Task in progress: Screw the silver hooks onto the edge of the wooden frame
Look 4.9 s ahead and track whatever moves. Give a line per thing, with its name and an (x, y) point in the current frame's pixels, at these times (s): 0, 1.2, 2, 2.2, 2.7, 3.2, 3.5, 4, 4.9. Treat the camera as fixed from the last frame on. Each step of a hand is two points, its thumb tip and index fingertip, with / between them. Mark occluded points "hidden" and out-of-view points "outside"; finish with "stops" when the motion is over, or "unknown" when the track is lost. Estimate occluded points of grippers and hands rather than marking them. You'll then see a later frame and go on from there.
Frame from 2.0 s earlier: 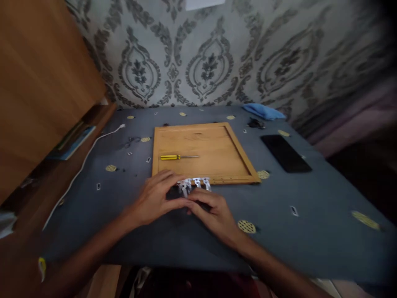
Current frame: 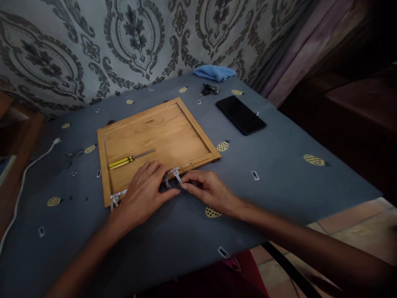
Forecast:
right hand: (181, 185)/(181, 191) (180, 183)/(180, 193) (190, 181)/(180, 174) (190, 182)/(178, 176) stops

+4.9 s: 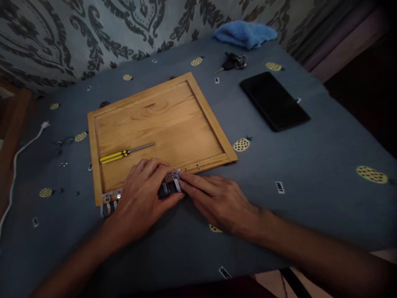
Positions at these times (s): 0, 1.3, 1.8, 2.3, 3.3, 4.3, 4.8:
silver metal hook strip: (164, 180) (141, 191) stops
small screw: hidden hidden hidden hidden hidden (155, 170) (173, 170)
left hand: (177, 189)/(175, 178) (16, 167)/(19, 162) (64, 168)/(59, 160) (71, 167)/(67, 160) (68, 175)/(66, 170) (153, 170)/(152, 173) (171, 167)/(167, 172)

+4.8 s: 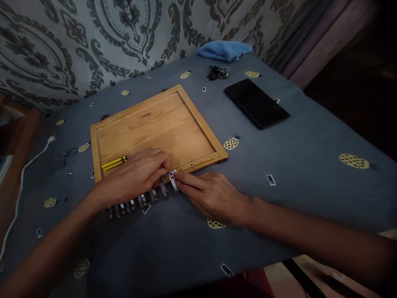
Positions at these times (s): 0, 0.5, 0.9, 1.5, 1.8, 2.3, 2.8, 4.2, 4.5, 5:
silver metal hook strip: (142, 195) (142, 195) (142, 195) (161, 183) (161, 182) (161, 183) (121, 198) (140, 196) stops
yellow-handled screwdriver: (123, 159) (123, 159) (123, 159) (123, 159) (123, 159) (123, 159) (123, 159) (142, 168) (145, 167) (152, 161)
small screw: (169, 171) (172, 171) (173, 171) (173, 172) (173, 172) hidden hidden (171, 179) stops
left hand: (167, 168)/(163, 173) (171, 170)/(164, 175) (172, 170)/(166, 174) (174, 191)/(172, 164) (175, 189)/(171, 160) (173, 190)/(168, 161) (176, 191)/(170, 163) (139, 162)/(136, 157) (143, 163)/(141, 157) (151, 160)/(152, 137)
right hand: (187, 189)/(174, 184) (186, 188)/(173, 183) (185, 187)/(175, 183) (186, 190)/(175, 184) (185, 190)/(176, 186) (183, 188)/(170, 178) (186, 187)/(170, 178) (187, 188)/(169, 177) stops

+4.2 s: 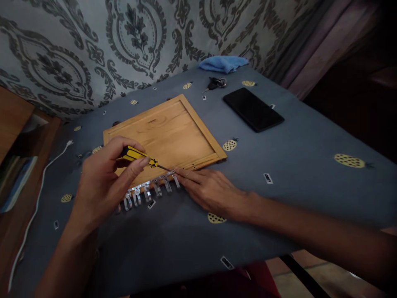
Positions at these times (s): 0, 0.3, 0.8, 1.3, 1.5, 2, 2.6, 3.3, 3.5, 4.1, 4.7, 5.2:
yellow-handled screwdriver: (150, 161) (153, 162) (158, 156) (161, 154) (161, 153) (162, 154) (159, 154) (162, 155) (162, 154) (159, 153) (163, 156) (163, 155)
left hand: (148, 157)/(145, 153) (151, 158)/(149, 153) (157, 155)/(158, 136) (163, 153)/(163, 131) (165, 153)/(163, 132) (167, 155)/(164, 132) (161, 156)/(160, 127) (167, 157)/(166, 134) (165, 158)/(166, 130) (157, 156)/(156, 127) (160, 158)/(167, 134) (163, 156)/(173, 136)

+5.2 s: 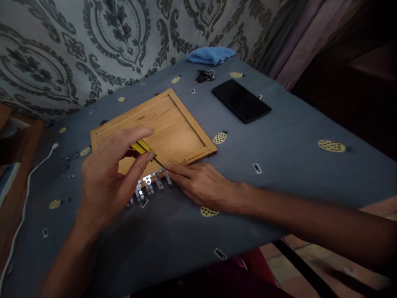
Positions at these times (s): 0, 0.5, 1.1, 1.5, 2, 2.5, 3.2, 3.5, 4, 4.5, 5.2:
small screw: (165, 169) (165, 169) (165, 169) (164, 172) (161, 172) (158, 173) (158, 173) (160, 172) (162, 172) stops
right hand: (179, 182)/(164, 173) (179, 182)/(164, 173) (178, 182)/(165, 173) (178, 182)/(164, 173) (177, 183)/(165, 176) (171, 188)/(167, 179) stops

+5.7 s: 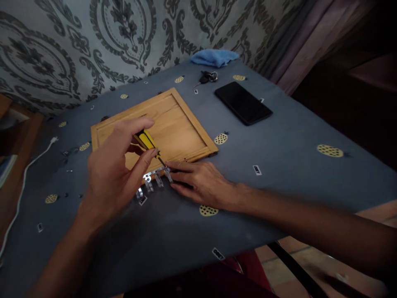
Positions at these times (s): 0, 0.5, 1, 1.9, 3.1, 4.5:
left hand: (151, 148)/(156, 122) (155, 149)/(155, 123) (155, 149)/(156, 121) (154, 152)/(159, 121) (159, 154)/(169, 136) (152, 150)/(157, 127)

